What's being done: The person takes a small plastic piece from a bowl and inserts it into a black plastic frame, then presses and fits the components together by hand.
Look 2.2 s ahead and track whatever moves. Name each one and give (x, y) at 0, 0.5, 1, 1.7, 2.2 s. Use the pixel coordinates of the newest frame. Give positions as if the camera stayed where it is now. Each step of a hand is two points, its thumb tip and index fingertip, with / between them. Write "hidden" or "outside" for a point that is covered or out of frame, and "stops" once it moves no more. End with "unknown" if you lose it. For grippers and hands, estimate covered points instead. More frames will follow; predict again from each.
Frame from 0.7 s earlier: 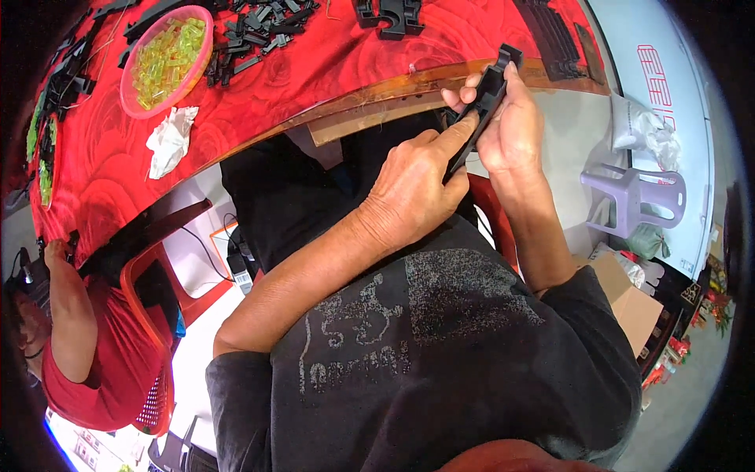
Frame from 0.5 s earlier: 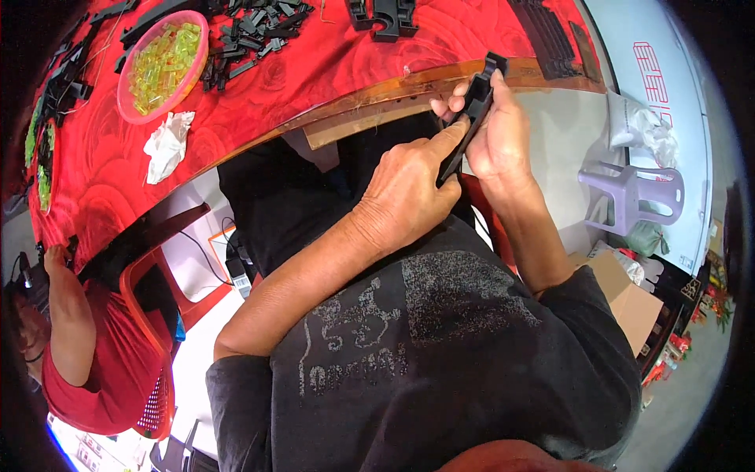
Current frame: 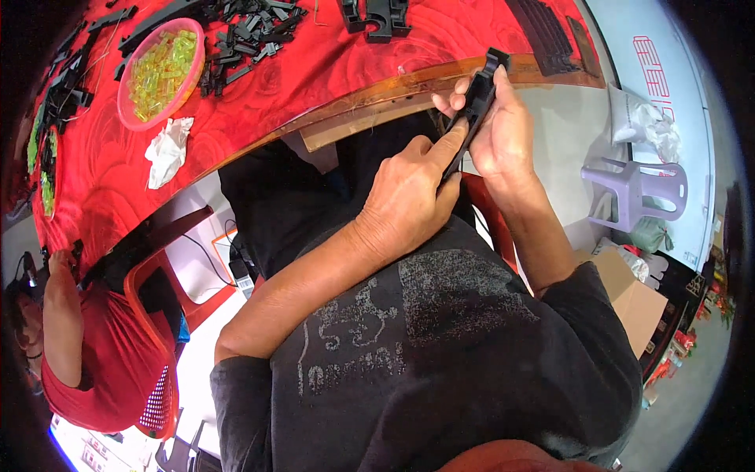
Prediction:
long black plastic frame: (473, 114) (480, 107) (470, 116) (497, 84) (518, 22)
left hand: (449, 182)/(454, 133) (452, 173)/(459, 129) (452, 178)/(464, 120) (456, 173)/(460, 108) (433, 184)/(432, 150)
right hand: (502, 71)/(474, 80) (512, 70)/(483, 73) (494, 80)/(468, 84) (505, 61)/(489, 65) (517, 13)/(521, 8)

